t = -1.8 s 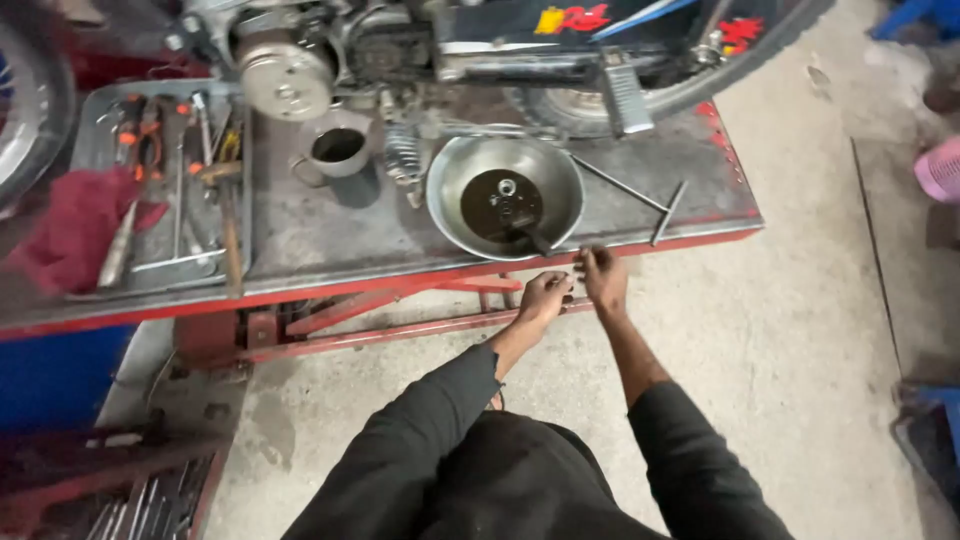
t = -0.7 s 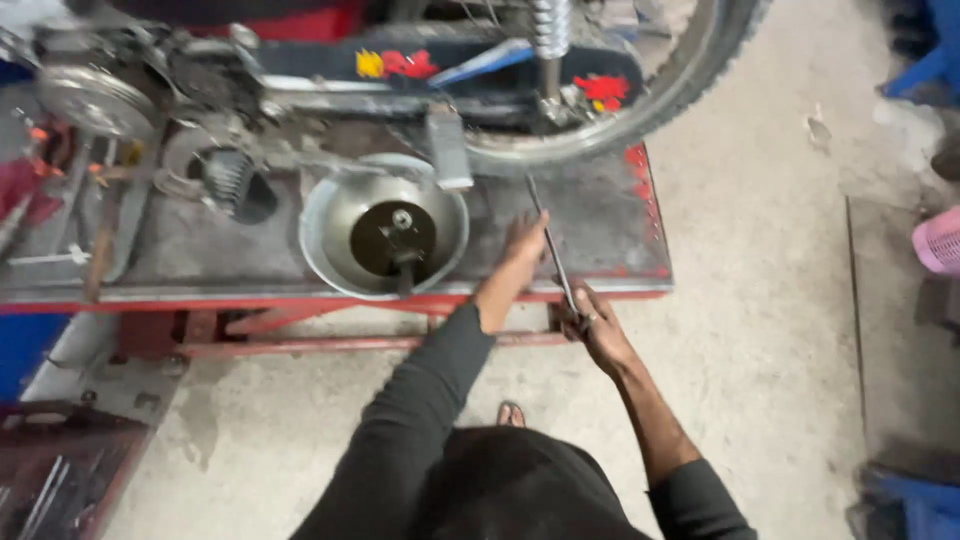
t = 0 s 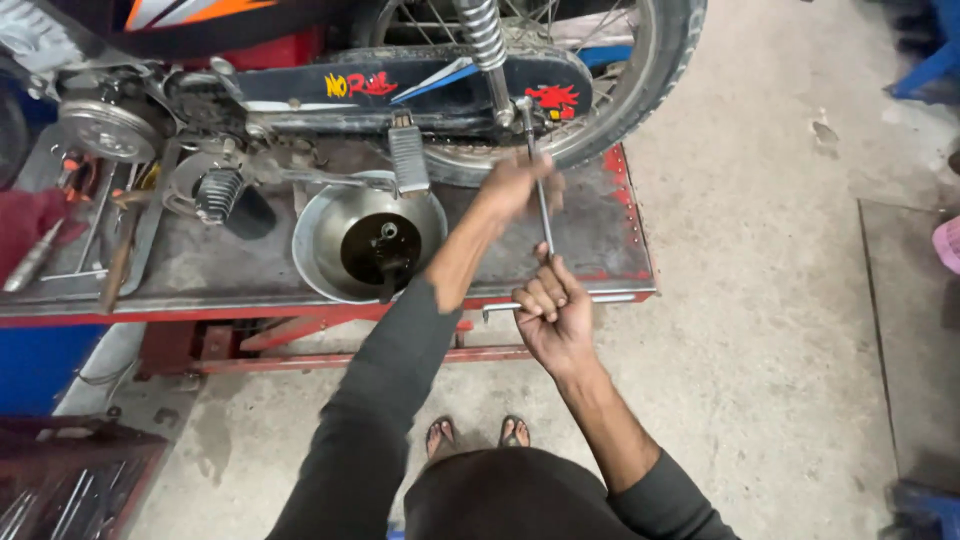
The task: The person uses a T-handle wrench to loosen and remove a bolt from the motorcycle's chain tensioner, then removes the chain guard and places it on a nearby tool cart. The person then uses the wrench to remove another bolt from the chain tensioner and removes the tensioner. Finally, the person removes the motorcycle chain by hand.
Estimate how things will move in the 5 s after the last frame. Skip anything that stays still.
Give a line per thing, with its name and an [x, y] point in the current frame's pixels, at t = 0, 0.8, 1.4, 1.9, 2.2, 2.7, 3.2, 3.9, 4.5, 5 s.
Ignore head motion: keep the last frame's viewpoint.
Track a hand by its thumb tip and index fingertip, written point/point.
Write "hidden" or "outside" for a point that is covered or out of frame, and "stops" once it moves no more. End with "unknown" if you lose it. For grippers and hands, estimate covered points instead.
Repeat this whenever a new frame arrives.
left hand: [553, 158]/[554, 162] [561, 232]/[575, 239] [570, 226]/[559, 251] [576, 230]/[560, 248] [572, 226]/[566, 249] [569, 233]/[568, 254] [575, 225]/[579, 248] [571, 233]/[570, 255] [579, 212]/[580, 235] [563, 202]/[566, 229]
right hand: [554, 258]/[542, 246] [548, 254]/[546, 244] [555, 272]/[564, 295] [585, 278]/[560, 301] [568, 291]/[567, 267] [547, 288]/[570, 278] [562, 284]/[574, 293] [647, 289]/[628, 254] [541, 326]/[515, 312] [586, 257]/[552, 245]

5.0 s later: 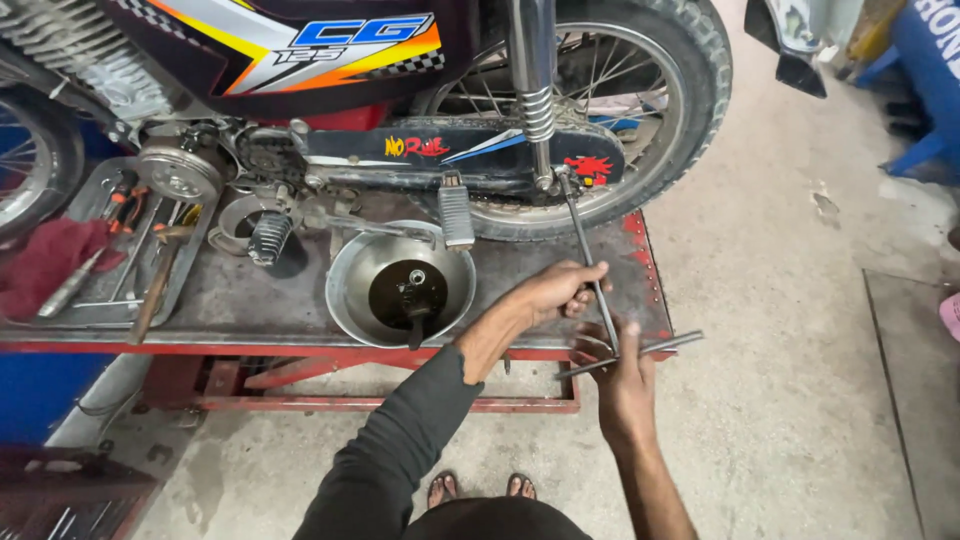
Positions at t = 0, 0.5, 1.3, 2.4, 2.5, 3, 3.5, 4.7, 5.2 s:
T-handle socket wrench: [591, 270] [589, 286] [452, 316] [337, 266] [334, 264] [311, 261] [335, 241] [325, 269] [332, 270]
left hand: [605, 267]/[608, 292] [573, 178]/[568, 188] [404, 237]/[410, 232] [354, 185]/[372, 193] [354, 199]/[374, 216] [335, 288]/[340, 318] [359, 261]/[382, 281] [338, 201]/[347, 232] [340, 202]/[347, 229]
right hand: [636, 323]/[598, 307] [591, 344]/[604, 319] [475, 380]/[460, 366] [305, 314]/[291, 301] [308, 313]/[294, 304] [317, 309]/[313, 323] [304, 303]/[325, 285] [307, 330]/[299, 358] [333, 356]/[348, 374]

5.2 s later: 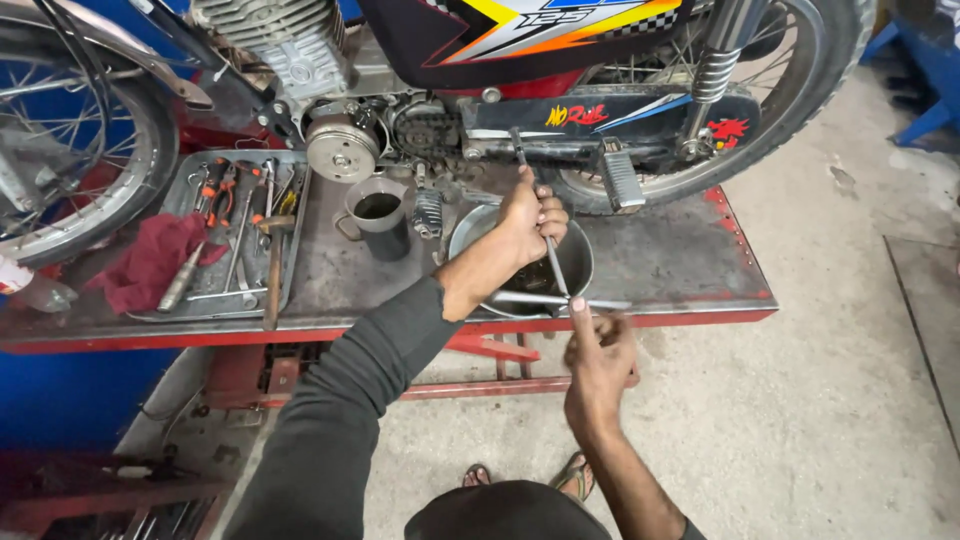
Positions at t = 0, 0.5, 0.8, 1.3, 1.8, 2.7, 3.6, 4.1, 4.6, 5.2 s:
T-handle socket wrench: [545, 228] [549, 230] [549, 228] [542, 228] [543, 228] [538, 228] [566, 249] [555, 262] [556, 301] [499, 327]
left hand: [523, 167]/[541, 192] [524, 165]/[544, 186] [520, 165]/[540, 183] [518, 162]/[538, 179] [517, 158]/[537, 173] [520, 128]/[523, 139] [520, 144]/[525, 145] [511, 240]/[517, 234] [509, 293]/[508, 293] [448, 306]/[451, 300]
right hand: [580, 303]/[589, 321] [550, 306]/[606, 263] [572, 330]/[570, 309] [554, 339]/[567, 317] [566, 331]/[598, 285] [546, 289]/[561, 252] [579, 315]/[580, 289] [592, 317]/[586, 296] [594, 337]/[588, 328] [506, 323]/[502, 346]

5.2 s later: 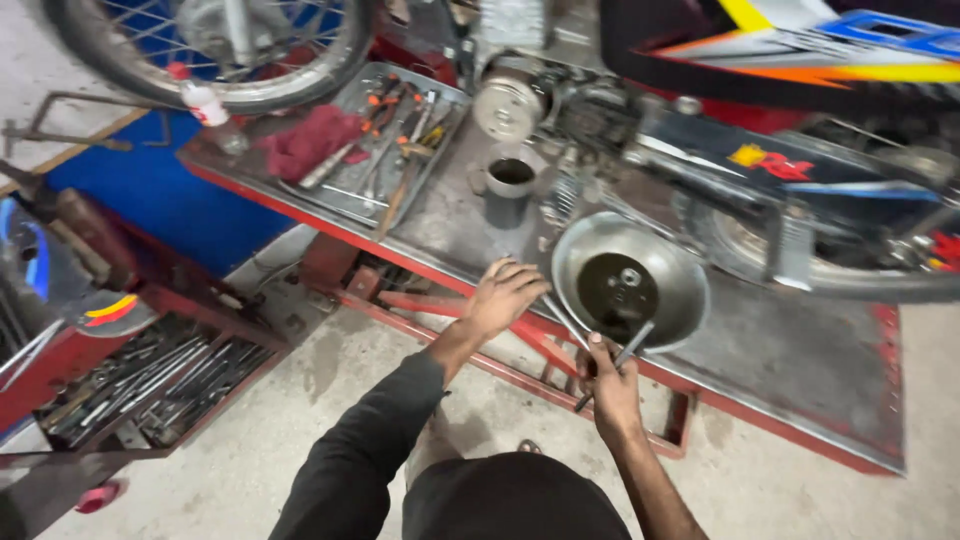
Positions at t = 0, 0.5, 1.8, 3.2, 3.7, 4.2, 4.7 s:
T-handle socket wrench: [578, 333] [390, 219] [396, 135] stops
black chain guard with stickers: [810, 177] [810, 177] [810, 177] [810, 177] [833, 181] [835, 182] [946, 233]
red rag: [310, 144] [310, 144] [341, 158] [351, 178] stops
left hand: [543, 292]/[548, 287] [337, 231]/[336, 222] [346, 132]/[345, 149] [872, 205]/[911, 148] [920, 205]/[939, 150] [922, 198]/[945, 164] outside
right hand: [592, 334]/[578, 354] [422, 227]/[423, 218] [332, 140]/[352, 133] outside outside outside outside

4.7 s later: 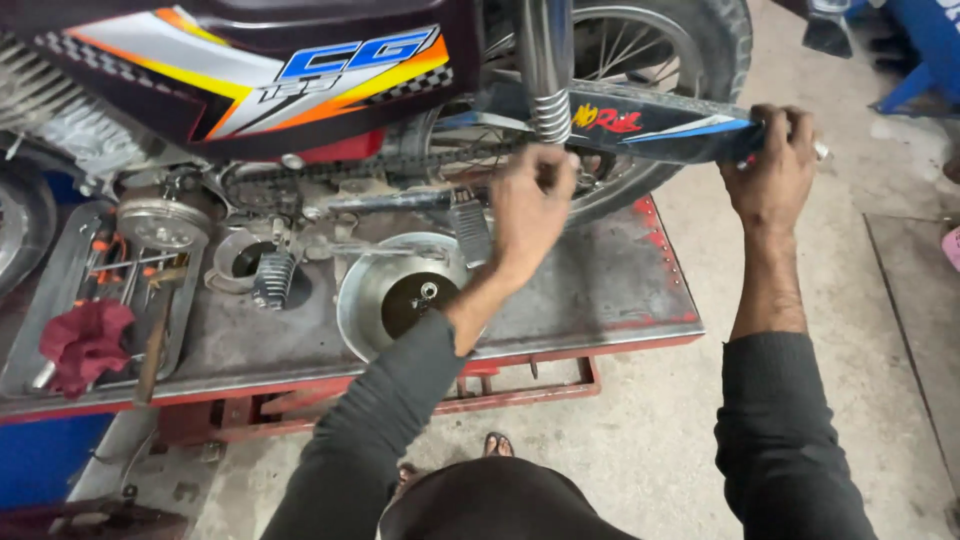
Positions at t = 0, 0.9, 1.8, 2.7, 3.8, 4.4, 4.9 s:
black chain guard with stickers: [638, 125] [631, 250] [183, 378] outside outside outside outside
left hand: [568, 158]/[564, 159] [580, 266]/[577, 269] outside outside outside outside outside
right hand: [729, 152]/[755, 111] [638, 341]/[682, 306] [150, 525]/[184, 457] outside outside outside [0, 436]/[46, 413]

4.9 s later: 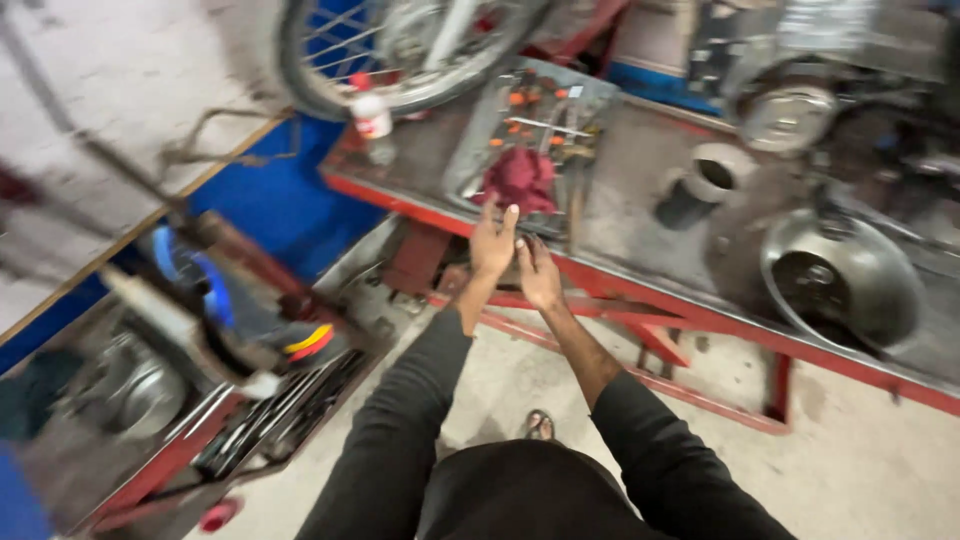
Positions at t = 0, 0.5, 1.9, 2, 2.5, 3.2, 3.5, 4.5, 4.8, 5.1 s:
T-handle socket wrench: [546, 132] [546, 132] [559, 152] [560, 165] [583, 140] [796, 227] [813, 222] [849, 215] [863, 212] [848, 218]
red rag: [519, 180] [524, 175] [454, 160] stops
left hand: [513, 207]/[494, 196] [537, 199]/[527, 191] [562, 128]/[576, 115] [574, 114]/[578, 103] [596, 111]/[604, 108] [863, 177]/[864, 177] [891, 174]/[874, 172] [912, 225]/[885, 244] [958, 235]/[905, 247] [903, 242]/[871, 264]
right hand: [519, 236]/[523, 232] [600, 223]/[593, 225] [589, 137]/[569, 146] [590, 143]/[581, 150] [604, 158]/[574, 160] [797, 265]/[789, 252] [858, 266]/[846, 257] [873, 241]/[875, 240] [880, 246]/[881, 242] [857, 250]/[857, 239]

